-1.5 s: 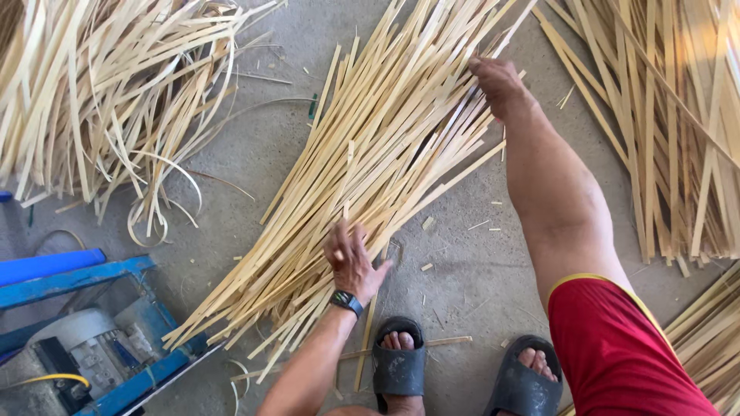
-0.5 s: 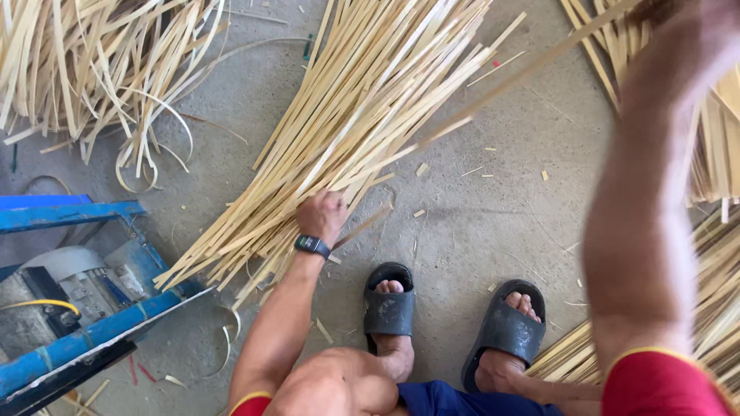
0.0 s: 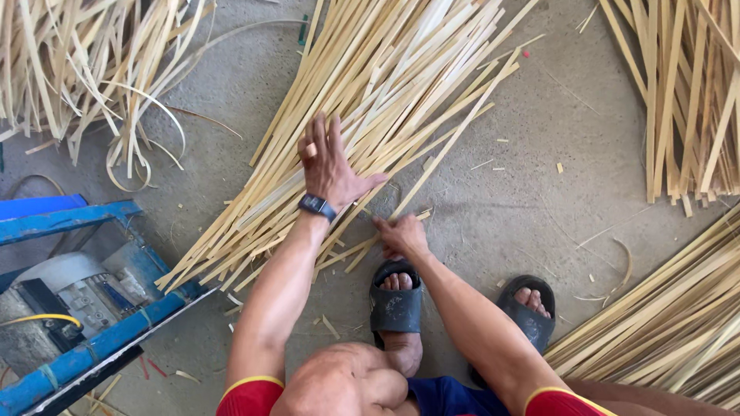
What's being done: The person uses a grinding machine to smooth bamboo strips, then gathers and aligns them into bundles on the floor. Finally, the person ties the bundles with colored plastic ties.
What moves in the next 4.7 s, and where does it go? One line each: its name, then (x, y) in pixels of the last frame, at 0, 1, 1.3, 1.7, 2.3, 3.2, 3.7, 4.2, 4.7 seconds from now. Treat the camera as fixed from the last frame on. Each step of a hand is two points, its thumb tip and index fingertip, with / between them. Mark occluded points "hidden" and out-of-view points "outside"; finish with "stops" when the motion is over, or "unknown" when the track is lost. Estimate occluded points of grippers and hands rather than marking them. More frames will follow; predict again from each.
bundle of flat bamboo strips: (387, 121) (399, 140) (407, 157) (422, 164) (526, 156) outside outside outside (736, 36)
single bamboo strip: (453, 136) (456, 65) hidden hidden hidden hidden hidden hidden hidden
left hand: (386, 181)/(339, 117) (395, 194)/(351, 134) (414, 215)/(379, 163) (363, 145)/(306, 94) (330, 117)/(274, 76) unknown
right hand: (376, 219)/(385, 240) (405, 134)/(409, 134) (394, 137)/(396, 142) (412, 159)/(409, 150) (523, 132)/(520, 116) unknown

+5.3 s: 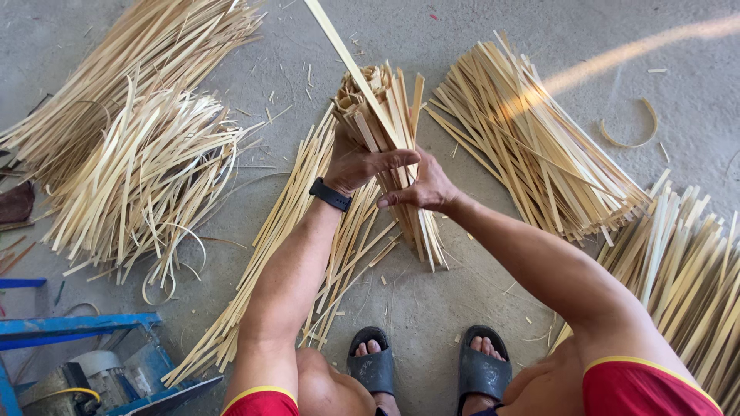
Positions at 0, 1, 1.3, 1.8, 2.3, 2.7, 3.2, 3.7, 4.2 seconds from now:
bundle of flat bamboo strips: (391, 144) (424, 145) (382, 112) (516, 138) (489, 162) stops
bundle of pale bamboo strips: (312, 231) (312, 231) (312, 231) (312, 231) (312, 231) (313, 220) (316, 217) (352, 219) (349, 220)
left hand: (409, 159)/(403, 116) (464, 177)/(452, 152) (430, 126)/(422, 116) (390, 291)/(378, 243) (324, 250)/(292, 227) (299, 226)/(252, 209) (315, 237)/(298, 230) (337, 216)/(342, 223) (343, 221)/(346, 219)
right hand: (383, 206)/(392, 144) (414, 220)/(429, 174) (438, 215)/(446, 175) (486, 171)/(512, 128) (448, 211)/(453, 202) (342, 218)/(351, 229) (313, 212)/(333, 213) (350, 206)/(354, 213) (340, 211)/(350, 219)

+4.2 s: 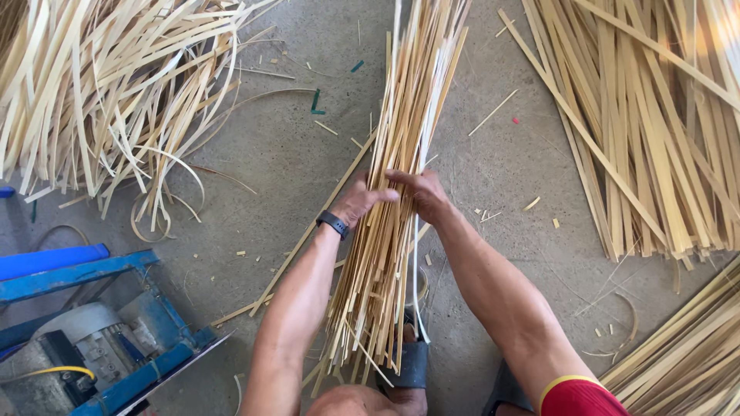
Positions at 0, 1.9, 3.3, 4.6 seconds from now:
bundle of pale bamboo strips: (395, 185) (299, 220) (341, 178) (581, 135)
left hand: (391, 193)/(390, 179) (311, 236)/(277, 135) (374, 252)/(345, 122) (593, 104)/(539, 120)
right hand: (388, 176)/(396, 181) (260, 216)/(309, 4) (364, 240)/(357, 114) (590, 121)/(650, 83)

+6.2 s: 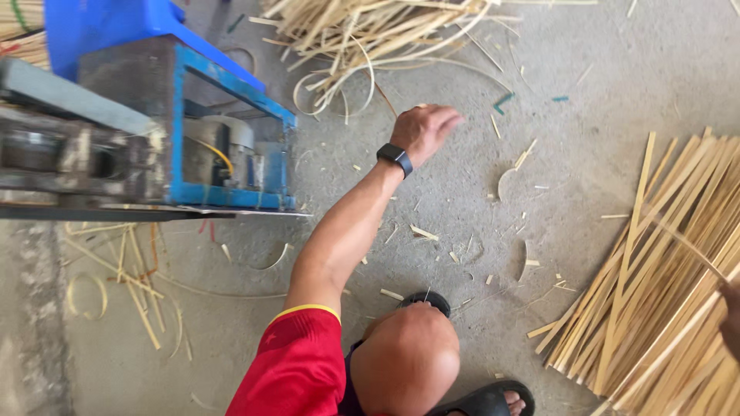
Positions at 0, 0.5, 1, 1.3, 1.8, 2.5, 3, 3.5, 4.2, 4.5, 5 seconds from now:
left hand: (460, 121)/(454, 119) (273, 276)/(271, 246) outside outside outside outside outside outside outside unknown

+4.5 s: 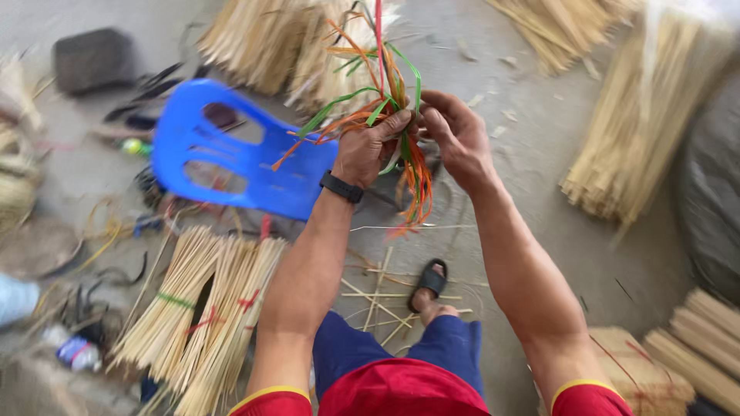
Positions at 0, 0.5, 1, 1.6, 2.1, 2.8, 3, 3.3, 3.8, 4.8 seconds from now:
bunch of colored plastic ties: (395, 127) (645, 131) (656, 7) outside (434, 32) (397, 90) stops
green plastic tie: hidden outside outside outside outside outside (569, 2) (569, 2) (570, 1) (566, 9)
left hand: (404, 112)/(409, 104) (680, 131)/(689, 114) outside outside (449, 18)/(450, 19) (450, 58)/(442, 46) (501, 33)/(491, 38) (540, 13)/(522, 32) (544, 16)/(520, 32) (539, 18)/(528, 32)
right hand: (427, 115)/(424, 98) outside/(730, 85) outside outside outside (555, 7)/outside (550, 26)/(555, 18) (548, 29)/(550, 23) (544, 30)/(544, 35) (539, 40)/(534, 42)

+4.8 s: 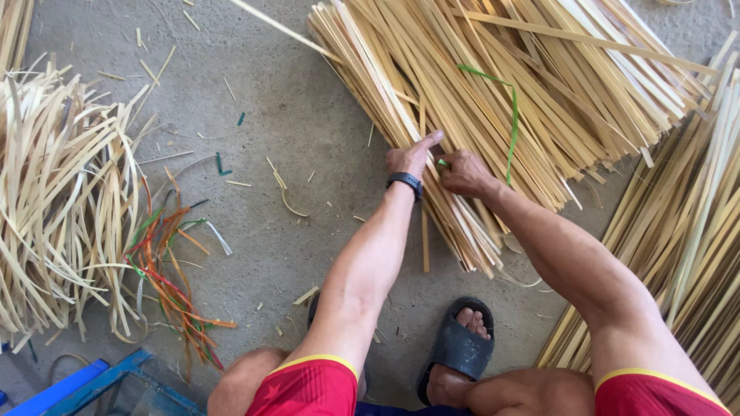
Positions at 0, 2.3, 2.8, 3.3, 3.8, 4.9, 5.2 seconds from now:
bundle of pale bamboo strips: (410, 139) (116, 203) (111, 152) (201, 216) (239, 230) (248, 244) (268, 232)
green plastic tie: (511, 104) hidden (214, 39) (296, 188) (316, 108) (330, 145) (350, 133)
left hand: (436, 138)/(421, 153) (244, 148)/(123, 61) (296, 145)/(210, 71) (305, 225)/(276, 153) (320, 251)/(309, 199) (323, 265)/(336, 234) (340, 256)/(331, 206)

